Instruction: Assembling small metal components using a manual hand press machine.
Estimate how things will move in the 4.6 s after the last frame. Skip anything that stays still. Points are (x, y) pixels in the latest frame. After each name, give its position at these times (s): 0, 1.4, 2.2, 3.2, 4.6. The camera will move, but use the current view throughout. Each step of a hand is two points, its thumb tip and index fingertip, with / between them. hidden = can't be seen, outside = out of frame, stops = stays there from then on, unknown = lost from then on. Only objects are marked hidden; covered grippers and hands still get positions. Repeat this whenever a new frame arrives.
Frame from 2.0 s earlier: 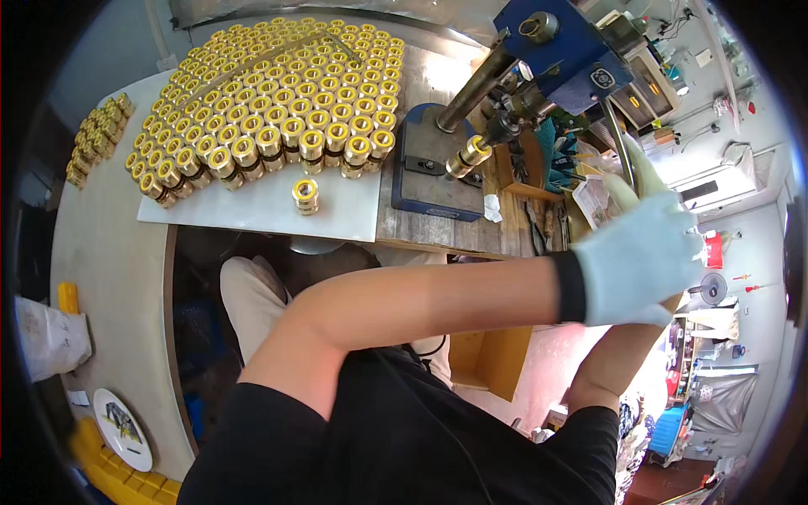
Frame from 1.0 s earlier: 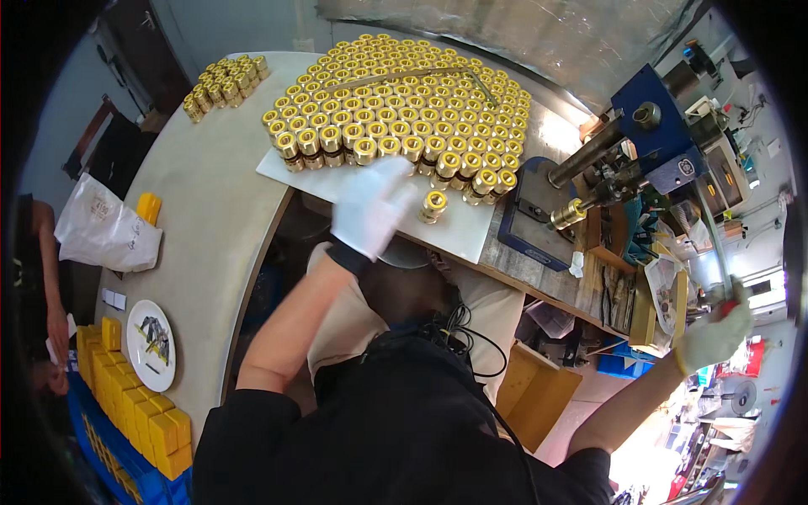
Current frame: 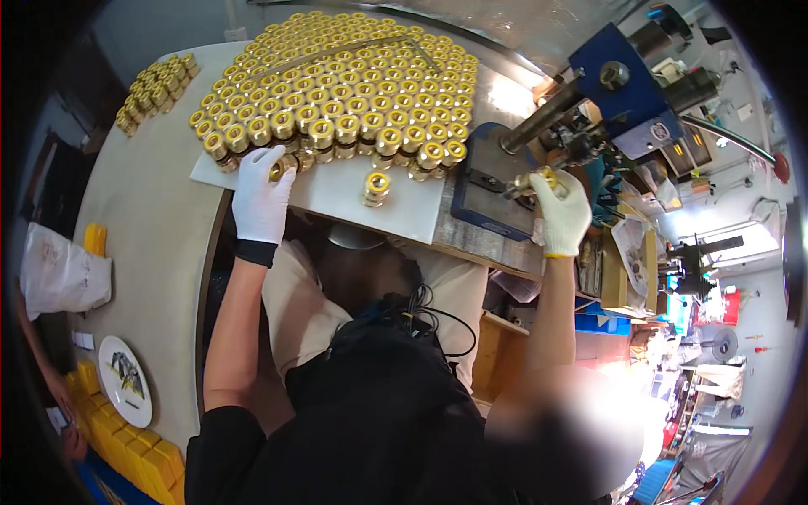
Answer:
metal press lever with red knob: (735, 139) hidden hidden (625, 196) (729, 135)
brass cylindrical fitting: (533, 183) (403, 183) stops
brass cylindrical fitting: (285, 165) (515, 174) (521, 180) (521, 180) (528, 185)
left hand: (292, 172)/(281, 148) (525, 177)/(522, 151) (439, 287)/(442, 266) (626, 331)/(638, 296) (356, 168)/(353, 145)
right hand: (535, 178)/(552, 175) (462, 242)/(463, 235) unknown

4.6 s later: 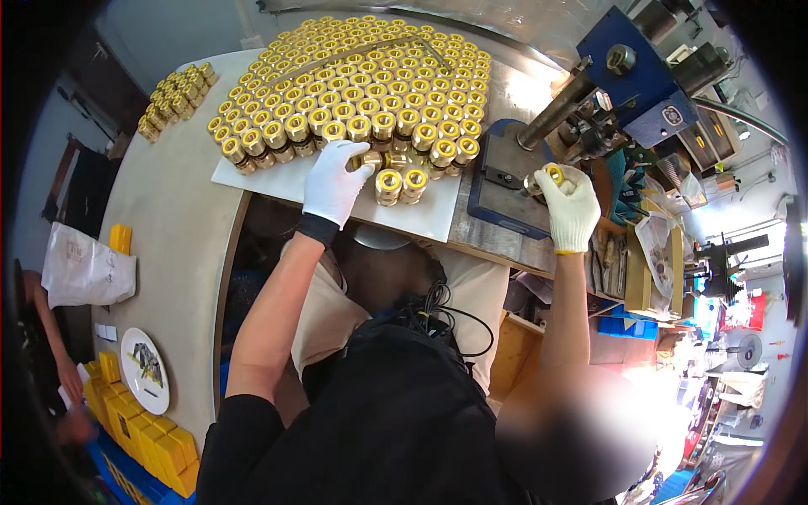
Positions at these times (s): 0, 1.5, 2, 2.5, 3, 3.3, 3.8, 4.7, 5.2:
metal press lever with red knob: (747, 120) hidden hidden hidden (677, 190) (657, 183) (703, 212) (744, 119) (744, 119)
brass cylindrical fitting: (544, 181) (407, 203) stops
brass cylindrical fitting: (376, 160) (518, 173) (546, 177) (546, 177) (546, 177) (546, 177) (546, 177) (546, 175) (440, 201)
left hand: (371, 168)/(366, 146) (510, 171)/(508, 150) (527, 218)/(522, 168) (476, 289)/(482, 260) (686, 352)/(701, 304) (661, 317)/(656, 279) (468, 300)/(474, 260) (402, 290)/(405, 280) (396, 273)/(399, 259)
right hand: (541, 171)/(561, 169) (438, 251)/(452, 224) (568, 253)/(579, 239) unknown

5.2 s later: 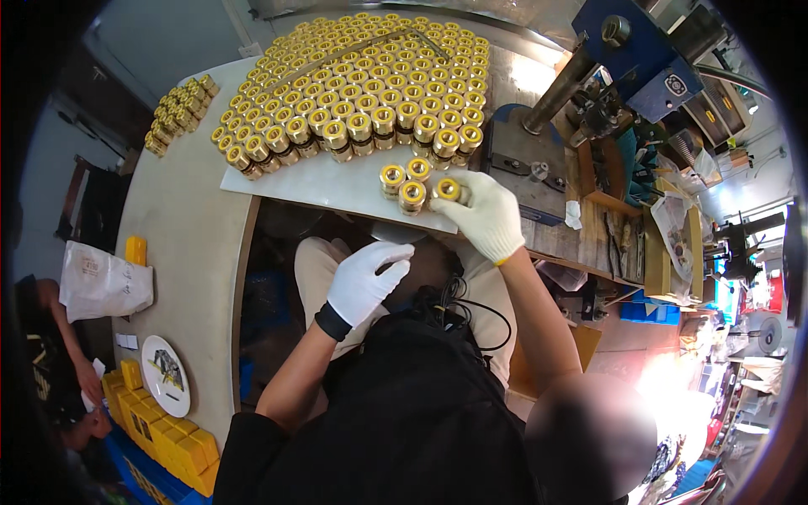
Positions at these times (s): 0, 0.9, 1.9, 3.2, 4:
brass cylindrical fitting: (446, 193) (433, 195) (179, 139) hidden hidden
left hand: (406, 269)/(409, 254) (445, 208)/(430, 184) (185, 129)/(173, 135) (170, 171)/(165, 169) (450, 153)/(445, 129)
right hand: (437, 202)/(453, 176) (469, 218)/(471, 214) (485, 225)/(485, 222) (465, 218)/(468, 212) (462, 220)/(462, 215)

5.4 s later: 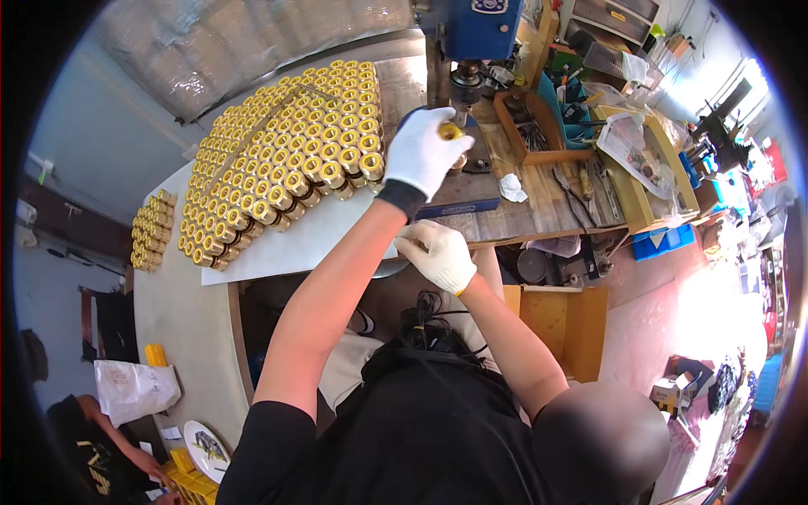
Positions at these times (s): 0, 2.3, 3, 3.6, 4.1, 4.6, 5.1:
metal press lever with red knob: hidden (541, 82) outside stops
brass cylindrical fitting: (452, 144) (462, 153) (462, 153) (461, 144) (417, 186) (347, 223) (347, 223)
left hand: (468, 139)/(448, 119) (613, 254)/(624, 222) (324, 194)/(331, 199) (334, 190)/(342, 205) (348, 184)/(352, 204) (326, 205)/(323, 204) (279, 210)/(271, 213)
right hand: (402, 244)/(403, 241) (541, 146)/(544, 129) outside (446, 150)/(466, 133) (417, 195)/(433, 168) (380, 247)/(387, 225) (455, 224)/(458, 215)

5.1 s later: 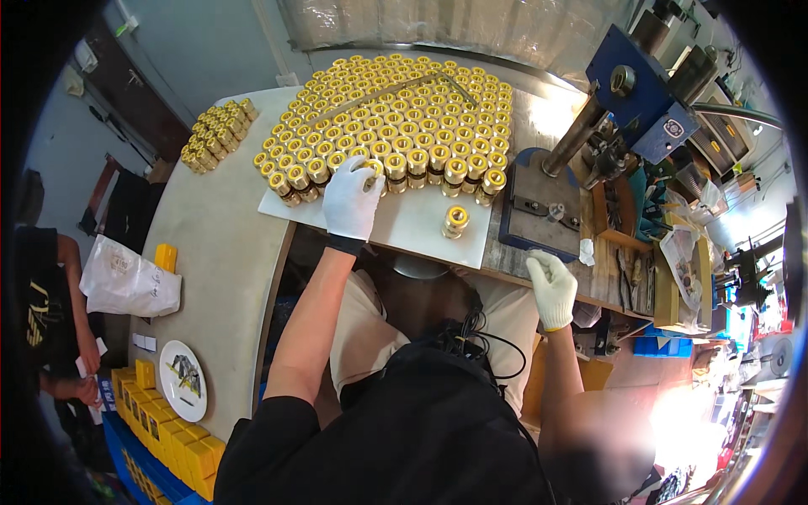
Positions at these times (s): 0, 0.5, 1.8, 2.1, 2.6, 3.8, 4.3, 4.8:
metal press lever with red knob: (742, 112) (742, 112) hidden (742, 113) (682, 201) (740, 116) stops
brass cylindrical fitting: (372, 175) (371, 198) (566, 201) (566, 201) (566, 201) (566, 201) (571, 204) (487, 224)
left hand: (381, 177)/(372, 175) (360, 201)/(348, 185) (454, 289)/(454, 264) (446, 306)/(447, 294) (701, 360)/(718, 316) (419, 236)/(407, 228) (397, 193)/(403, 211) (398, 195)/(403, 213)
right hand: (531, 262)/(534, 255) (564, 262)/(559, 259) (689, 238)/(690, 226) unknown

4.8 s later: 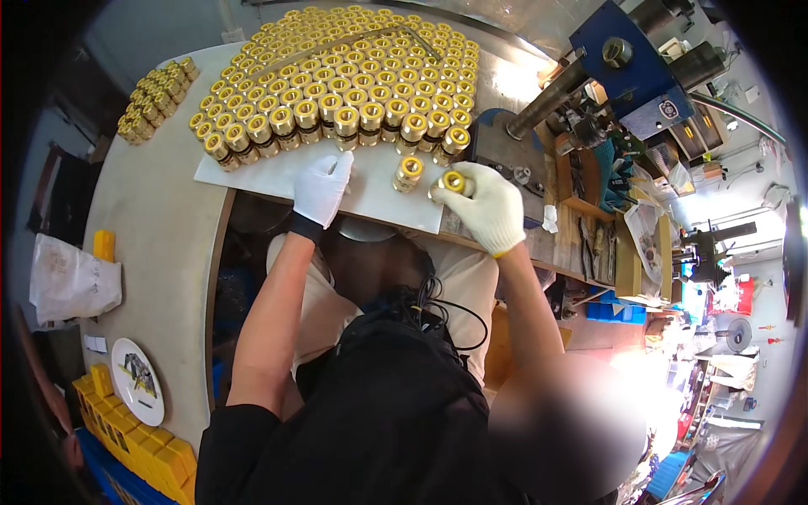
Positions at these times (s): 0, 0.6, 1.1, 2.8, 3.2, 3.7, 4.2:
metal press lever with red knob: (742, 116) (742, 116) (742, 116) (731, 124) (663, 188) (642, 179) (728, 180)
brass cylindrical fitting: (346, 129) (349, 122) (333, 154) (540, 167) stops
left hand: (347, 154)/(352, 173) (363, 128)/(357, 103) (321, 159)/(311, 144) (339, 159)/(347, 171) (577, 258)/(578, 238) (640, 328)/(648, 291) (384, 130)/(379, 103)
right hand: (440, 193)/(458, 171) (492, 231)/(498, 216) (540, 231)/(534, 225) (774, 155)/(772, 162) (642, 221)/(648, 206) (619, 191)/(623, 183) (751, 227)/(766, 212)

